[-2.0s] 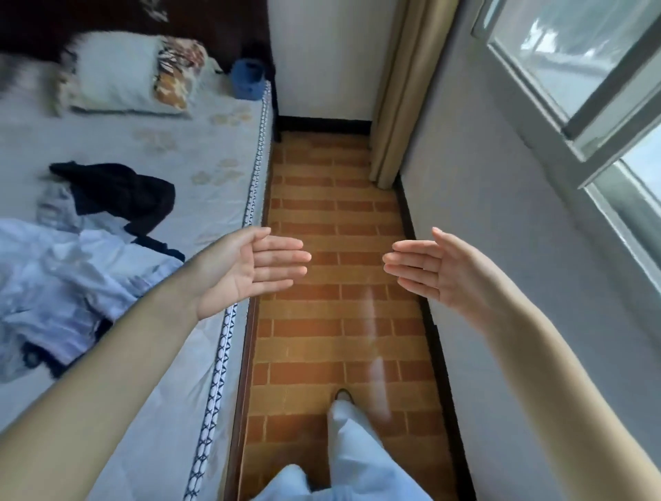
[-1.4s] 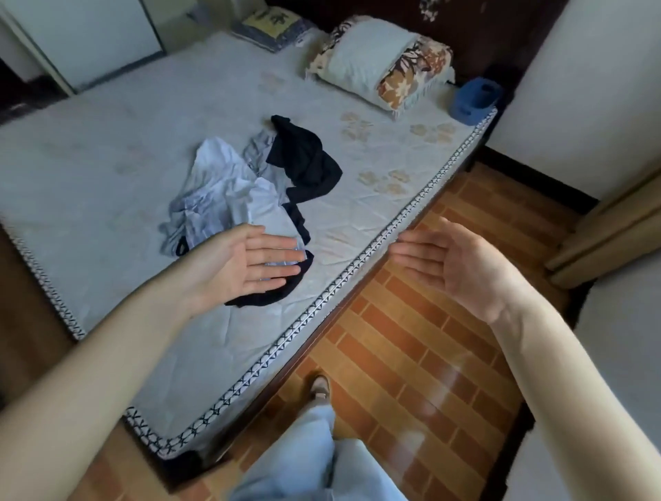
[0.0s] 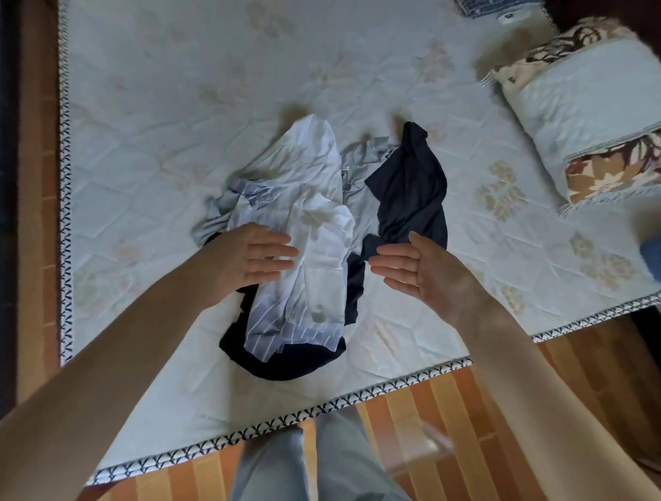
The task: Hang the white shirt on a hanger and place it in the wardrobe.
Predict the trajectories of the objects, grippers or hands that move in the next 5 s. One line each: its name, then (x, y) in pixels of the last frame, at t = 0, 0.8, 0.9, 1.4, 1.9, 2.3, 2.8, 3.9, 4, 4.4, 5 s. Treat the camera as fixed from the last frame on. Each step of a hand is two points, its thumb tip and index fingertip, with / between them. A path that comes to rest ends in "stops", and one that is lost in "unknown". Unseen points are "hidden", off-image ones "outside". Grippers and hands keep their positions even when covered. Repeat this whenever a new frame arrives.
white shirt with grey-blue striped hem: (297, 238) (297, 238) (297, 238) (300, 226) (253, 212) outside hidden hidden hidden hidden hidden
left hand: (266, 231)/(291, 244) (318, 241)/(285, 226) (314, 251)/(282, 233) (271, 228)/(277, 236) (149, 163)/(165, 186) unknown
right hand: (409, 235)/(376, 252) (320, 223)/(342, 215) (317, 235)/(337, 220) (344, 207)/(339, 213) (269, 125)/(295, 140) unknown

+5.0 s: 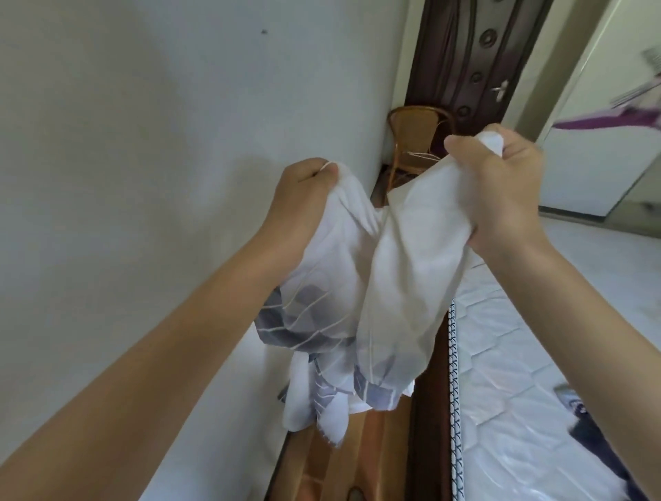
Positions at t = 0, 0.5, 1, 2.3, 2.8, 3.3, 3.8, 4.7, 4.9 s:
white shirt with grey-blue striped hem: (367, 284) (416, 215) (451, 171) (452, 113) (453, 96) (441, 84) (439, 80) (468, 69) (470, 66)
left hand: (329, 169)/(332, 182) (391, 112)/(394, 121) (433, 90)/(428, 108) (451, 75)/(454, 76) (450, 68)/(454, 69) (443, 56)/(445, 58) (440, 57)/(443, 58) (469, 54)/(470, 58) (475, 38)/(477, 48)
right hand: (448, 138)/(483, 163) (486, 102)/(510, 119) (500, 95)/(513, 105) (479, 72)/(482, 77) (474, 64)/(476, 69) (460, 54)/(463, 57) (457, 54)/(459, 57) (483, 34)/(482, 37) (490, 26)/(489, 29)

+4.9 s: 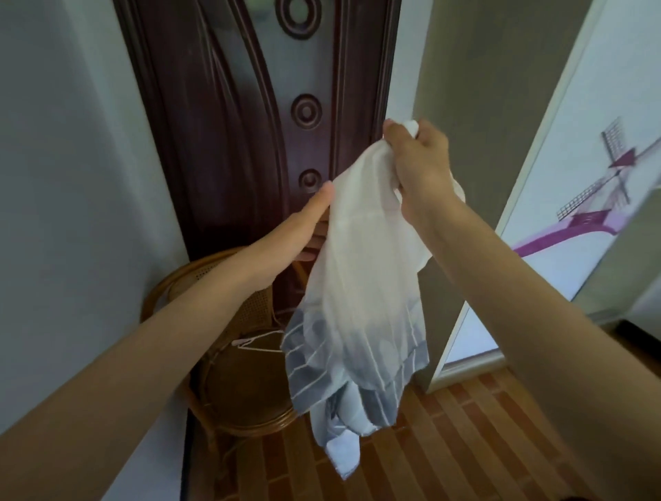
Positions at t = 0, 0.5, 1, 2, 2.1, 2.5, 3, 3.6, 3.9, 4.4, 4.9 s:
white shirt with grey-blue striped hem: (359, 300) (340, 296) (323, 238) (328, 285) (324, 286) (297, 283) (319, 254) (349, 293) (376, 289) (335, 288) (314, 288)
left hand: (341, 183)/(358, 217) (359, 192)/(359, 176) (324, 133)/(333, 128) (306, 194)/(307, 190) (303, 189)/(305, 187) (308, 162)/(299, 164) (306, 102)/(302, 114) (343, 260)/(332, 175) (354, 231)/(343, 247) (338, 137)/(346, 148) (298, 143)/(302, 148)
right hand: (386, 121)/(391, 138) (335, 100)/(334, 138) (353, 286)/(347, 259) (412, 171)/(403, 188) (414, 188)/(403, 198) (326, 202)/(329, 220) (333, 229)/(341, 228) (369, 140)/(355, 144) (366, 114)/(355, 123) (367, 146)/(372, 148) (292, 225)/(317, 233)

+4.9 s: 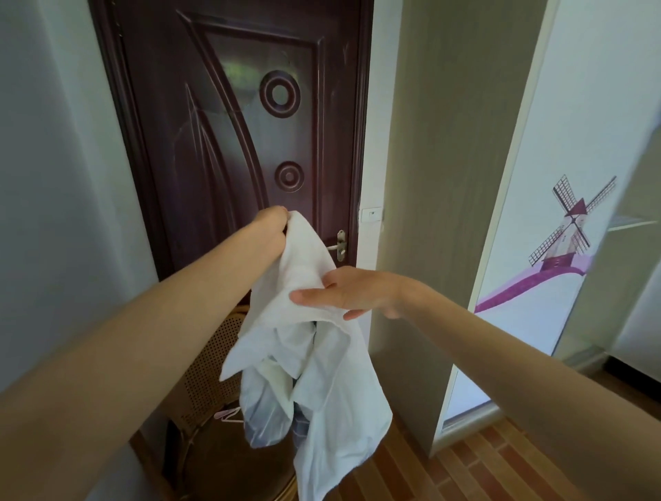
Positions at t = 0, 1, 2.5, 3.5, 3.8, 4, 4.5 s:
white shirt with grey-blue striped hem: (310, 356) (336, 367) (344, 351) (361, 351) (346, 355) (338, 355) (310, 356)
left hand: (288, 213)/(291, 217) (298, 269)/(316, 220) (288, 252)/(291, 259) (341, 250)/(330, 254) (352, 244)/(319, 259) (340, 231)/(309, 241) (337, 234)/(326, 231)
right hand: (288, 298)/(310, 300) (315, 238)/(326, 243) (351, 215)/(337, 238) (366, 216)/(359, 235) (365, 232)/(362, 251) (360, 244)/(369, 259) (316, 275)/(322, 256)

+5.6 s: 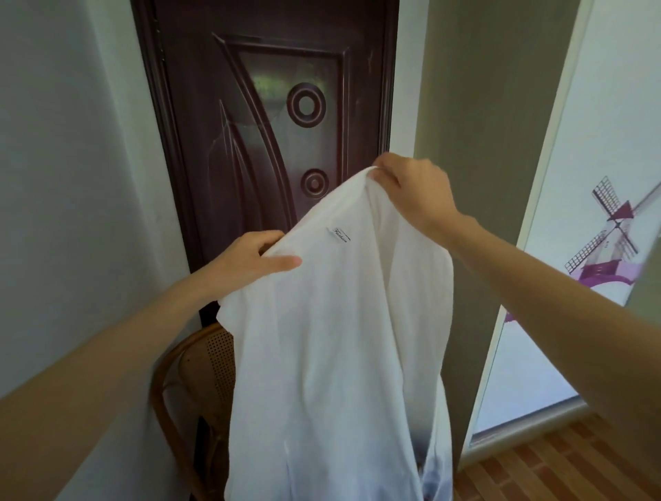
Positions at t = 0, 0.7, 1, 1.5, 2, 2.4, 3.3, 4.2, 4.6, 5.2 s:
white shirt with grey-blue striped hem: (341, 341) (373, 376) (343, 378) (301, 361) (315, 354) (272, 370) (265, 365) (269, 425) (271, 434) (268, 418)
pink and cream hanger: (260, 407) (260, 407) (260, 407) (260, 407) (260, 407) hidden hidden (283, 404) (287, 412) (279, 403)
left hand: (303, 261)/(298, 257) (284, 269)/(275, 274) (288, 244)/(291, 243) (270, 255)/(278, 252) (237, 257)/(243, 252) (211, 285)/(218, 279) (230, 340)/(229, 338) (236, 412)/(238, 415) (242, 418)/(243, 419) (235, 403)/(235, 400)
right hand: (379, 163)/(377, 164) (401, 245)/(407, 254) (381, 244)/(379, 248) (355, 243)/(352, 257) (346, 229)/(342, 239) (305, 252)/(301, 258) (276, 330)/(275, 335) (289, 397)/(291, 403) (302, 405)/(306, 401) (289, 394)/(290, 398)

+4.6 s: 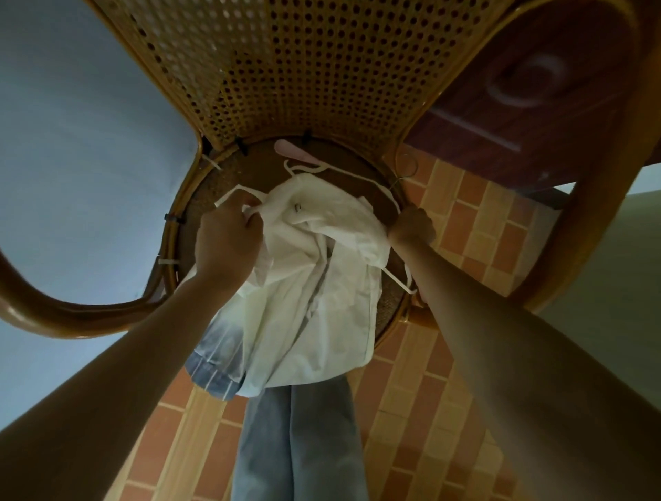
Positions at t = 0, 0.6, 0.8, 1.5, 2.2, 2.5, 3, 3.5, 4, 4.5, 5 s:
white shirt with grey-blue striped hem: (294, 287) (292, 297) (271, 325) hidden hidden hidden hidden hidden hidden hidden hidden
pink and cream hanger: (367, 196) (355, 190) (343, 167) hidden hidden hidden hidden hidden hidden hidden hidden
left hand: (249, 206)/(253, 201) (216, 195)/(227, 173) (173, 173)/(199, 148) unknown
right hand: (398, 221)/(411, 213) (388, 209)/(386, 214) (390, 200)/(383, 206) unknown

